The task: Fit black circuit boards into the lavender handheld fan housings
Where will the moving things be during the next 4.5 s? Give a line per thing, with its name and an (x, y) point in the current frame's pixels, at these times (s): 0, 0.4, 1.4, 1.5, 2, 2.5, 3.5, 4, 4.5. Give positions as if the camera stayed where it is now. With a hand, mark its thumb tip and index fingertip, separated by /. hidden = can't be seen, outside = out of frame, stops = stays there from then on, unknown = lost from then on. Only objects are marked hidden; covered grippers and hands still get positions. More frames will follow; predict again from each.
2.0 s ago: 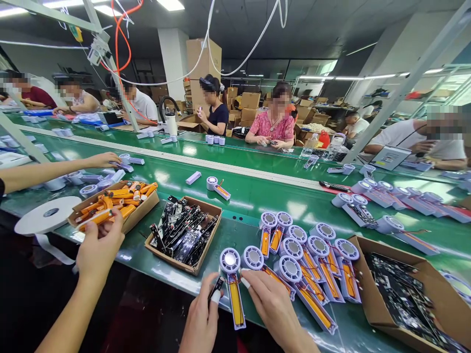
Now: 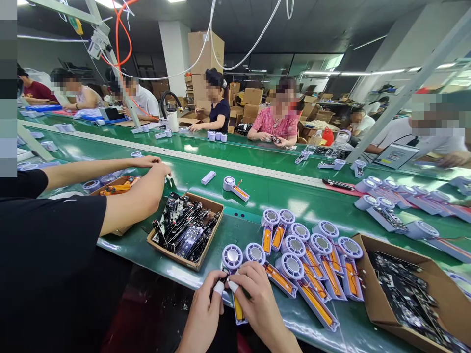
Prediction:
black circuit board: (222, 282) (222, 283) (220, 282) (218, 284) (219, 283) (219, 282) (220, 285) (221, 284) (250, 304)
left hand: (225, 283)/(228, 276) (221, 286)/(225, 275) (217, 285)/(224, 271) (215, 289)/(221, 268) (214, 295)/(234, 278) (215, 286)/(221, 267) (217, 288)/(227, 277) (217, 286)/(227, 277) (233, 288)/(232, 279)
right hand: (237, 281)/(229, 282) (238, 279)/(231, 283) (243, 281)/(233, 268) (253, 282)/(246, 269) (240, 275)/(232, 274) (233, 277)/(230, 281) (232, 278)/(227, 282) (229, 276)/(221, 280) (241, 277)/(236, 277)

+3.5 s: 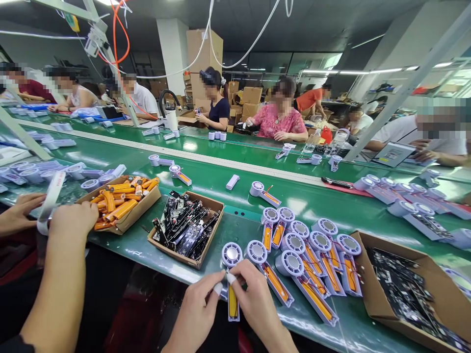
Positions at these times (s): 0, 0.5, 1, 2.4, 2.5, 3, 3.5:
black circuit board: (221, 282) (222, 281) (251, 300) (246, 300) (248, 299) (244, 288) (244, 287)
left hand: (218, 286)/(228, 274) (219, 284)/(228, 275) (234, 285)/(233, 277) (226, 276)/(233, 263) (234, 283)/(233, 264) (230, 278)/(225, 265) (227, 274)/(225, 258)
right hand: (233, 275)/(228, 280) (230, 274)/(222, 277) (242, 274)/(237, 274) (241, 279)/(249, 307) (245, 278)/(250, 307) (239, 291)/(239, 289) (243, 292)/(241, 268)

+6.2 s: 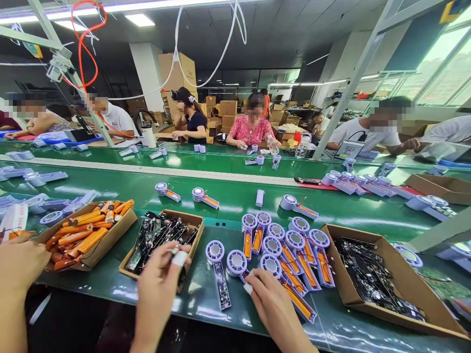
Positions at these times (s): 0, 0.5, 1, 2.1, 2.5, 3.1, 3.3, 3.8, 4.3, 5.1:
lavender handheld fan housing: (219, 274) (214, 273) (210, 268) stops
black circuit board: (222, 285) (213, 282) (203, 277) stops
lavender handheld fan housing: (245, 280) (248, 297) (246, 300) (242, 303) (242, 303) (242, 303) (242, 303) (242, 303) (239, 300) (237, 299)
black circuit board: (177, 252) (221, 305) (224, 297) (221, 302) (222, 303) (225, 302) (226, 302) (228, 303) (219, 301) (220, 304)
left hand: (183, 255)/(181, 248) (227, 304)/(226, 291) (237, 292)/(240, 298) (230, 301)/(232, 314) (227, 303)/(232, 323) (224, 311)/(228, 307) (224, 310)/(233, 319) (226, 307)/(227, 328) (219, 306)/(226, 301) (221, 307)/(226, 295)
right hand: (257, 288)/(244, 277) (251, 280)/(248, 283) (257, 282)/(253, 286) (240, 305)/(229, 303) (241, 306)/(232, 307) (240, 302)/(230, 302) (240, 302)/(230, 300) (242, 300)/(227, 300) (258, 295)/(250, 284) (239, 281)/(239, 285)

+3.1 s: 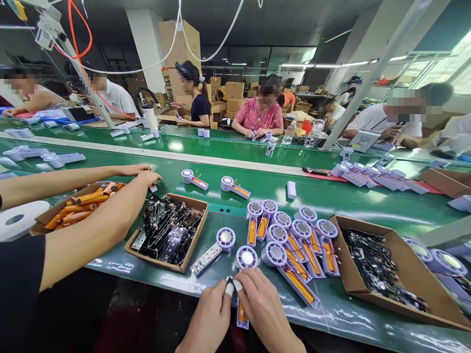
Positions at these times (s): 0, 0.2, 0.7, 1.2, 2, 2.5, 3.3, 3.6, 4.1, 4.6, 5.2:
left hand: (227, 291)/(230, 287) (227, 291)/(235, 298) (229, 288)/(230, 307) (222, 287)/(228, 282) (225, 288)/(229, 276) (225, 285)/(228, 270) (230, 282)/(237, 289) (225, 284)/(229, 271) (227, 289)/(235, 274) (229, 280)/(237, 277) (222, 290)/(230, 271)
right hand: (244, 284)/(234, 284) (243, 284)/(233, 281) (245, 282)/(231, 281) (262, 278)/(254, 268) (244, 265)/(243, 268) (241, 273)/(235, 273) (245, 287)/(233, 285) (247, 280)/(237, 280) (246, 281)/(239, 283) (239, 274)/(230, 280) (249, 289)/(234, 285)

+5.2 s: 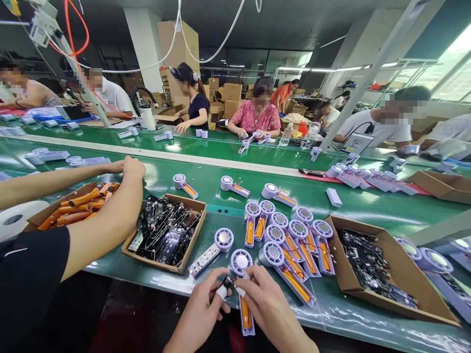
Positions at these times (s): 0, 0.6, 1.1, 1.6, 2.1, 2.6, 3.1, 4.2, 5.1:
lavender handheld fan housing: (244, 289) (244, 289) (244, 289) (244, 289) (244, 289) (244, 289) (247, 287) (238, 283) (236, 280)
black circuit board: (224, 284) (225, 287) (225, 286) (225, 286) (227, 289) (226, 289) (226, 286) (270, 308) (267, 294)
left hand: (222, 291)/(230, 272) (223, 291)/(233, 276) (221, 298)/(241, 283) (224, 293)/(230, 282) (227, 295)/(237, 283) (230, 289)/(240, 283) (230, 285)/(235, 277) (239, 280)/(239, 266) (242, 276)/(242, 264)
right hand: (249, 290)/(234, 286) (247, 285)/(234, 279) (244, 283)/(238, 287) (243, 287)/(232, 287) (241, 283)/(236, 287) (241, 284)/(233, 285) (258, 263)/(248, 265) (259, 280)/(254, 273) (251, 282)/(253, 264)

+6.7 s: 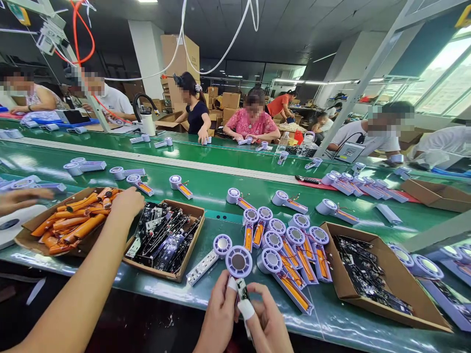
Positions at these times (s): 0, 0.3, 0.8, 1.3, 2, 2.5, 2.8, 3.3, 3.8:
lavender handheld fan housing: (210, 259) (210, 259) (210, 259) (210, 259) (210, 259) (210, 259) (210, 259) (210, 262) (200, 262)
lavender handheld fan housing: (235, 287) (235, 284) (232, 284) (235, 281) (235, 280) (231, 276) (238, 276) (240, 266) (230, 273)
black circuit board: (246, 301) (248, 296) (245, 297) (246, 290) (240, 299) (233, 294) (239, 289) (242, 277) (235, 282)
left hand: (235, 279)/(234, 269) (234, 278)/(234, 267) (232, 272)/(233, 263) (228, 271)/(233, 265) (235, 277)/(227, 263) (227, 272)/(225, 264) (236, 272)/(236, 266) (206, 284)/(209, 268) (196, 287)/(198, 272)
right hand: (245, 299)/(242, 288) (248, 302)/(244, 280) (247, 309)/(247, 284) (251, 305)/(249, 274) (240, 303)/(249, 276) (238, 322)/(236, 270) (240, 304)/(243, 271) (246, 291)/(244, 263) (245, 299)/(237, 269)

